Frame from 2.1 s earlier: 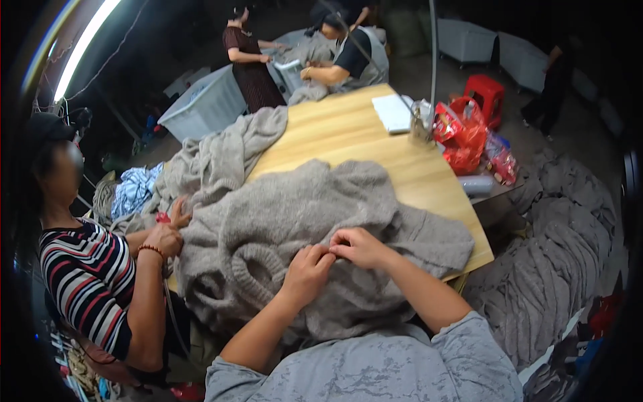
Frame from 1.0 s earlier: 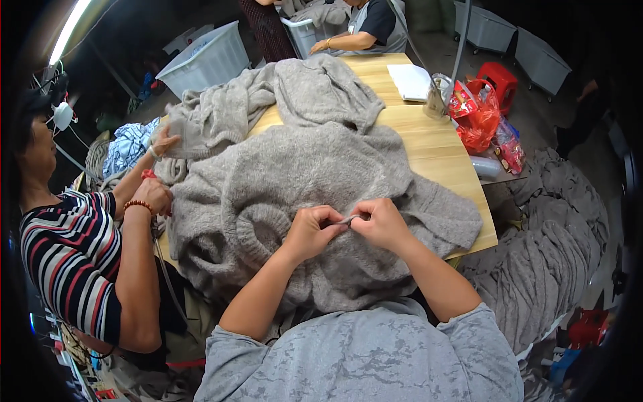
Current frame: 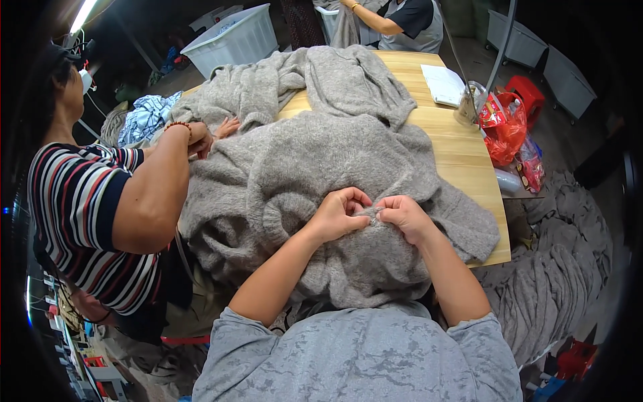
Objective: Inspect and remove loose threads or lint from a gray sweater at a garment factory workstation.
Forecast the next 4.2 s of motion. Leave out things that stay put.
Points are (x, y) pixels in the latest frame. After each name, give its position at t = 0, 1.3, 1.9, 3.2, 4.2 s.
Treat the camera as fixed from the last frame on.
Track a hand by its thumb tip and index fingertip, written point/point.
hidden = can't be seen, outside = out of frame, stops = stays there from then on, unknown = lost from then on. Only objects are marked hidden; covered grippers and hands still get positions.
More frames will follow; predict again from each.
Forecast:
gray knit sweater: (342, 196) (374, 202) (369, 199) (389, 197) (362, 198)
left hand: (366, 219)/(368, 205) (407, 223)/(402, 222) (381, 248)/(388, 244) (389, 218)/(397, 212) (395, 227)/(397, 220)
right hand: (378, 217)/(375, 213) (408, 226)/(408, 222) (409, 215)/(405, 208) (401, 225)/(405, 218) (414, 225)/(413, 219)

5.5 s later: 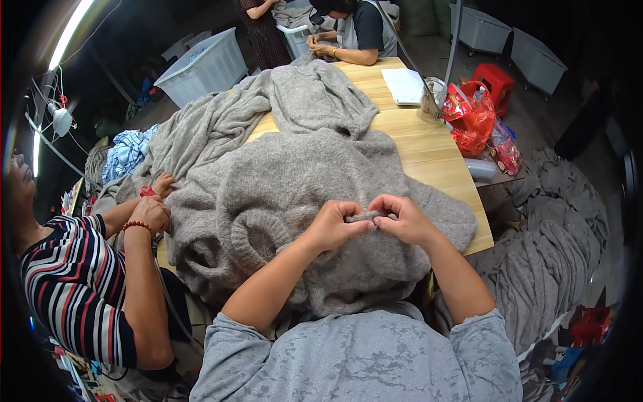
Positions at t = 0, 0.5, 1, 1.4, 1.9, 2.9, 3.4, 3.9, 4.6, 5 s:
gray knit sweater: (321, 211) (323, 221) (381, 255) (530, 192) hidden hidden hidden hidden hidden hidden
gray knit sweater: hidden hidden hidden hidden (214, 58) (256, 206) (333, 192) (350, 195) (487, 86) (333, 216)
left hand: (369, 226)/(363, 226) (310, 265)/(323, 226) (363, 382)/(386, 360) (332, 220)/(337, 208) (334, 246)/(340, 231) (274, 243)/(273, 231) (278, 219)/(266, 193) (275, 182)/(259, 154) outside (258, 223)/(262, 200)
right hand: (377, 225)/(371, 213) (374, 294)/(369, 286) (348, 309)/(343, 265) unknown

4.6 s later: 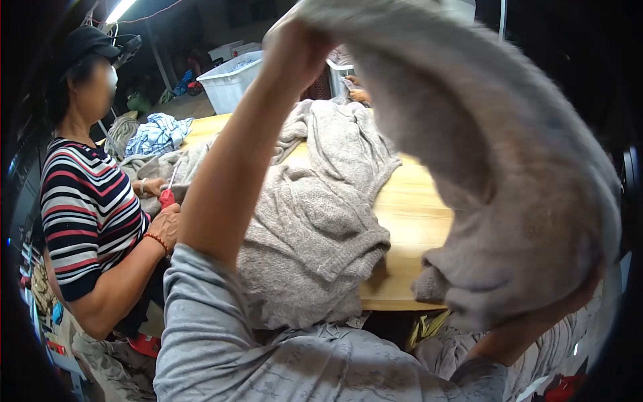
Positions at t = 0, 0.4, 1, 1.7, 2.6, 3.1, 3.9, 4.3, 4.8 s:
gray knit sweater: (492, 151) (350, 234) (310, 237) (395, 226) (386, 243) (325, 202) (293, 226) (326, 247) (332, 232)
pile of gray sweaters: (306, 246) (306, 246) (306, 246) (302, 232) (237, 228) stops
left hand: (316, 15)/(330, 4) (279, 229)/(289, 210) (206, 240)/(195, 232) (353, 263)/(342, 247) (334, 287)/(343, 271) (276, 229)/(273, 215) (213, 219)/(216, 226) (242, 237)/(241, 241) (262, 250)/(263, 249)
right hand: (580, 250)/(578, 227) (303, 300)/(295, 284) (402, 230)/(414, 206) (426, 219)/(435, 202) (431, 159)/(437, 162) (262, 115)/(256, 115) (367, 336)/(357, 322) (457, 249)/(458, 229) (512, 185)/(504, 176)

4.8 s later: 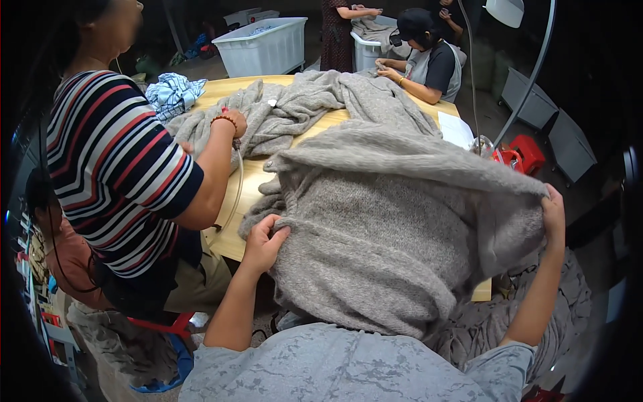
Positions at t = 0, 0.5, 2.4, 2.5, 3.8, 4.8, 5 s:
gray knit sweater: (382, 221) (367, 229) (377, 221) (377, 222) (376, 216) (360, 226) (361, 226)
left hand: (288, 229)/(289, 228) (302, 242)/(298, 239) (297, 235)/(297, 222) (297, 235)/(297, 223) (299, 238)/(295, 235) (290, 243)/(293, 219) (274, 243)/(278, 229)
right hand: (540, 195)/(534, 185) (341, 255)/(342, 227) (301, 218)/(308, 223) (301, 218)/(308, 223) (313, 231)/(312, 228) (327, 261)/(330, 239) (379, 266)/(381, 249)

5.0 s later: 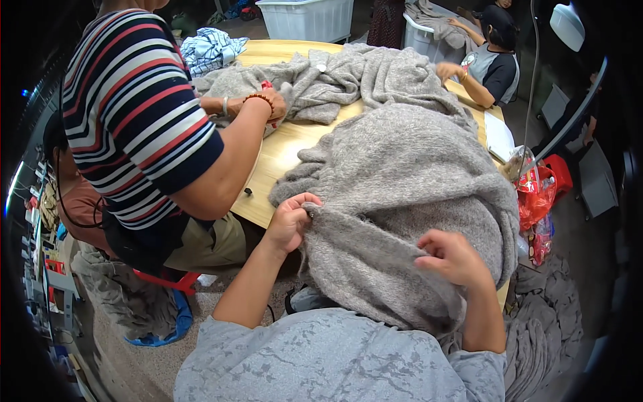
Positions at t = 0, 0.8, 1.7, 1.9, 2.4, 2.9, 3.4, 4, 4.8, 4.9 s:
gray knit sweater: (407, 216) (407, 208) (415, 214) (430, 212) (429, 212) (422, 212) (416, 214) (417, 214) (423, 215) (423, 213)
left hand: (310, 218)/(317, 203) (311, 184)/(319, 170) (352, 234)/(361, 221) (355, 231)/(356, 226) (355, 236)/(357, 230) (355, 238)/(355, 233) (356, 240)/(357, 234) (357, 253)/(351, 252) (363, 238)/(370, 232) (364, 233)/(374, 229)
right hand: (417, 262)/(421, 245) (521, 180)/(517, 164) (365, 233)/(366, 225) (367, 233)/(366, 225) (366, 237)/(366, 228) (366, 243)/(368, 236) (365, 239)/(364, 232) (367, 255)/(368, 244) (378, 221)/(379, 219) (379, 220)/(379, 223)

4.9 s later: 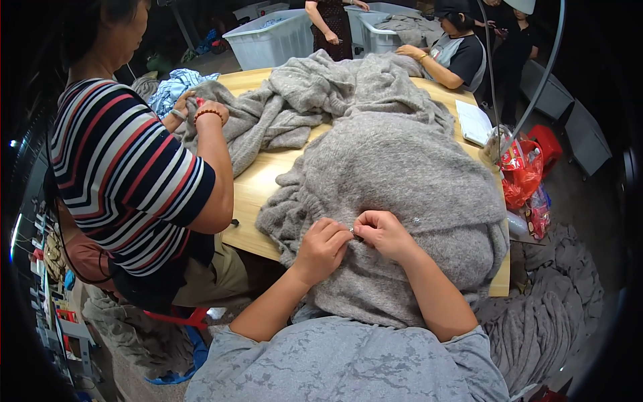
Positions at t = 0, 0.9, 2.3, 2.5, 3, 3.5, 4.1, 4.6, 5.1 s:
right hand: (355, 228)/(356, 231) (358, 249)/(355, 231) (365, 230)/(363, 232) (364, 231)/(361, 232) (367, 235)/(365, 233) (364, 238)/(359, 229) (365, 237)/(362, 232) (367, 239)/(366, 240) (365, 237)/(368, 240)

